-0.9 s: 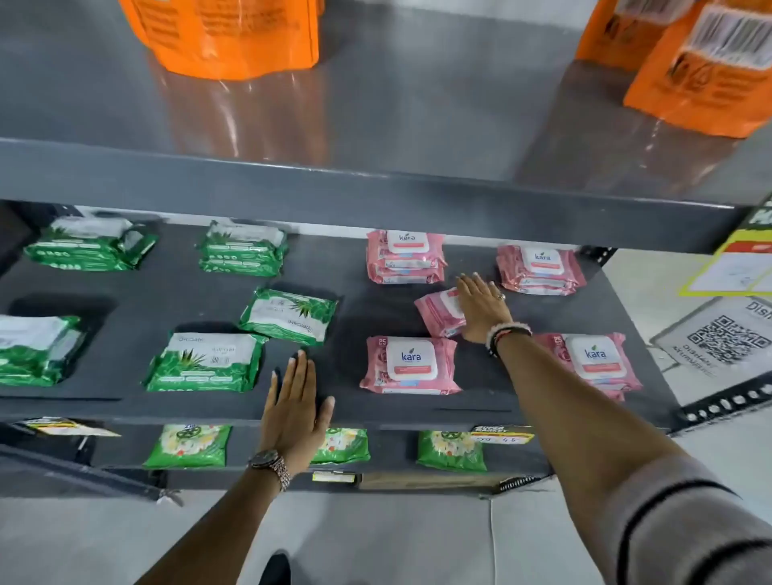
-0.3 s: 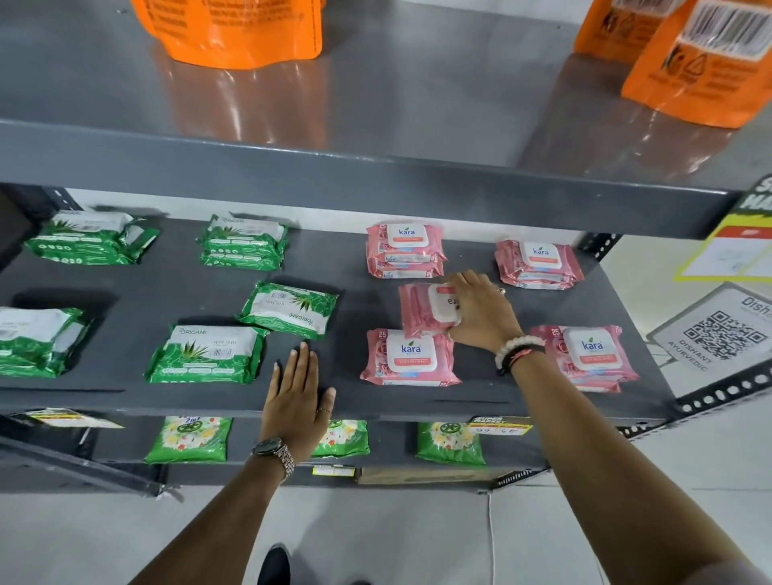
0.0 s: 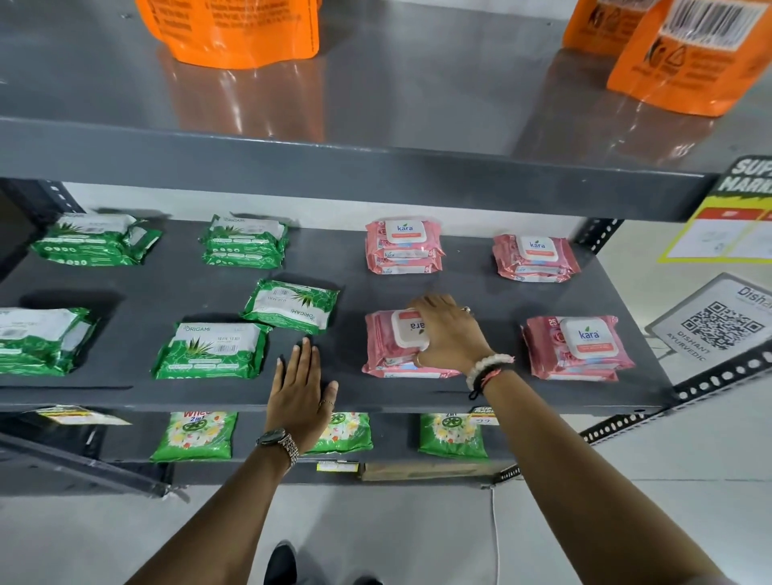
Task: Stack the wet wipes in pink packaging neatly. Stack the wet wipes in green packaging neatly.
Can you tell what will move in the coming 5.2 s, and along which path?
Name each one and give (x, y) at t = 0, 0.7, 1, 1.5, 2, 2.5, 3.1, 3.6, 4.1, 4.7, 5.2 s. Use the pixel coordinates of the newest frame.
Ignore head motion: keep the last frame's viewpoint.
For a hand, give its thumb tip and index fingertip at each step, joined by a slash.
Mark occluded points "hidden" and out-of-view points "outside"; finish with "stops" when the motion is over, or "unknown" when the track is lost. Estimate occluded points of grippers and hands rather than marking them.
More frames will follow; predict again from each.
green aloe wet wipes pack: (291, 305) (291, 305) (291, 305) (291, 305) (291, 305) (291, 305) (277, 303) (202, 306) (179, 336) (185, 341) (178, 347)
left hand: (332, 379)/(310, 349) (332, 380)/(313, 353) (333, 380)/(313, 350) (333, 379)/(313, 350) (331, 381)/(312, 347) (314, 388)/(295, 351) (129, 375)/(123, 343) (129, 374)/(137, 345) stops
right hand: (418, 358)/(413, 311) (377, 328)/(424, 290) (428, 322)/(396, 291) (408, 359)/(409, 310) (397, 361)/(403, 309) (380, 339)/(389, 286) (278, 335)/(292, 278) (207, 342)/(218, 287) (167, 353)/(192, 303) (187, 311)/(211, 272) (183, 367)/(197, 310)

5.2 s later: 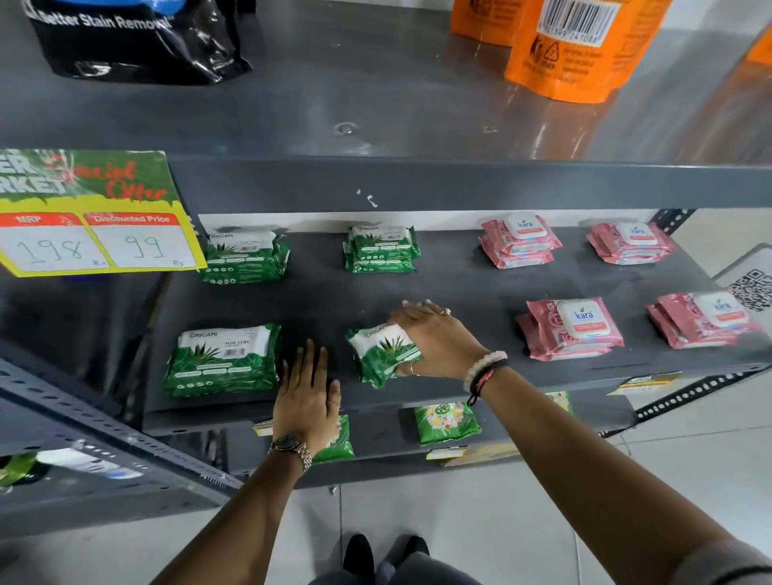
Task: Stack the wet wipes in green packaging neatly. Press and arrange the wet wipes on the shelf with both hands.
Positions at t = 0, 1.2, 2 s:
green aloe wet wipes pack: (388, 350) (421, 336) (421, 336)
left hand: (333, 381)/(320, 354) (407, 311)/(381, 287) (422, 320)/(401, 291)
right hand: (397, 368)/(390, 315) (514, 290)/(526, 270) (549, 296)/(551, 281)

